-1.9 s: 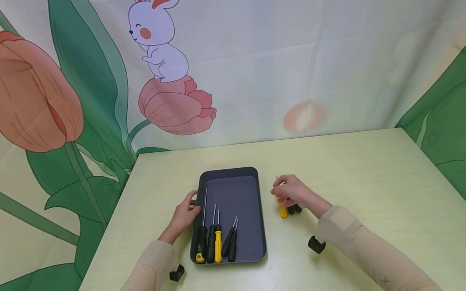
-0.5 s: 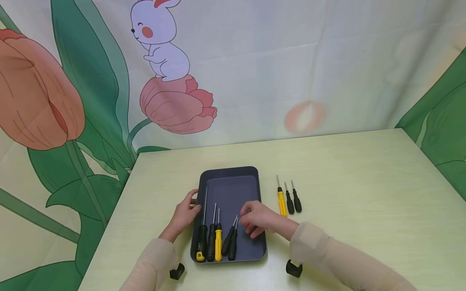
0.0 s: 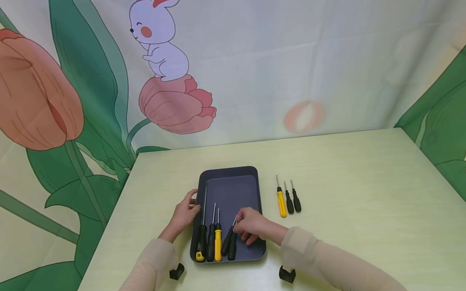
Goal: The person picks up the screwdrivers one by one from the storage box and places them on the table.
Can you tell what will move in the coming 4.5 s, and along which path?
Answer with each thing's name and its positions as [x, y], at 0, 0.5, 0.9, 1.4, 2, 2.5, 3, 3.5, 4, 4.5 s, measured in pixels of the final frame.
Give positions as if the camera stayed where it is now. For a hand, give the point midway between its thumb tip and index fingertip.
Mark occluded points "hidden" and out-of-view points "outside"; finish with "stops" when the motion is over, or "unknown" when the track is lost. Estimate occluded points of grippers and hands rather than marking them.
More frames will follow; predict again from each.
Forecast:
black-handled screwdriver: [233, 242] [233, 242] [233, 242] [233, 243] [234, 244] [238, 245] [239, 244] [237, 237] [242, 220] [251, 212]
right hand: [230, 218] [229, 221] [229, 221] [229, 219] [230, 215] [231, 216] [229, 220] [229, 214] [234, 201] [242, 195]

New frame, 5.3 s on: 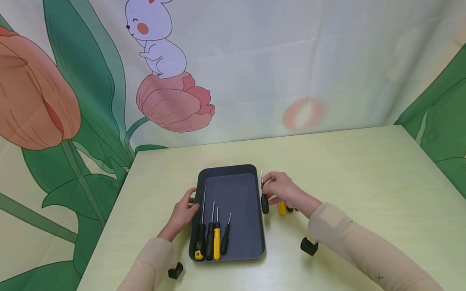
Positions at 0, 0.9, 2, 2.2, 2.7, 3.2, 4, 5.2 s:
black-handled screwdriver: [264, 197] [289, 193] [302, 196] stops
right hand: [254, 183] [276, 178] [287, 184] [288, 183] [289, 184] [289, 184] [289, 184] [290, 180]

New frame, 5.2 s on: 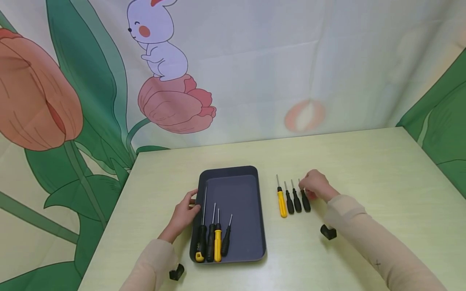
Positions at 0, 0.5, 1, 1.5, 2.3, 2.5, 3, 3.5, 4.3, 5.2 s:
right hand: [290, 182] [283, 176] [267, 181] [248, 190] [232, 207] [229, 210] [225, 215] [224, 217] [225, 211] [225, 216]

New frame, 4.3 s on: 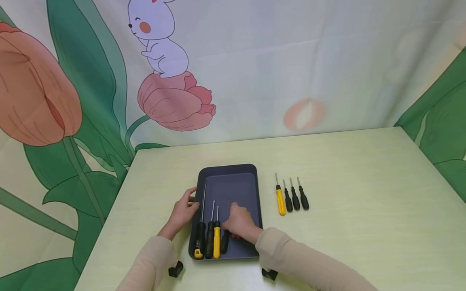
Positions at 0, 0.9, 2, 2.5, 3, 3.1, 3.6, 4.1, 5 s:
black-handled screwdriver: [226, 236] [231, 238] [235, 224] [243, 212] [258, 198] [261, 196] [278, 186] [294, 185] [310, 192]
right hand: [224, 208] [224, 214] [228, 202] [233, 191] [245, 178] [248, 176] [263, 167] [278, 167] [293, 175]

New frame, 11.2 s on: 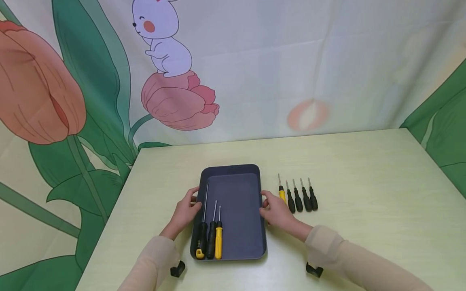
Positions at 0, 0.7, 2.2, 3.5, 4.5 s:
left hand: [199, 188] [200, 187] [219, 212] stops

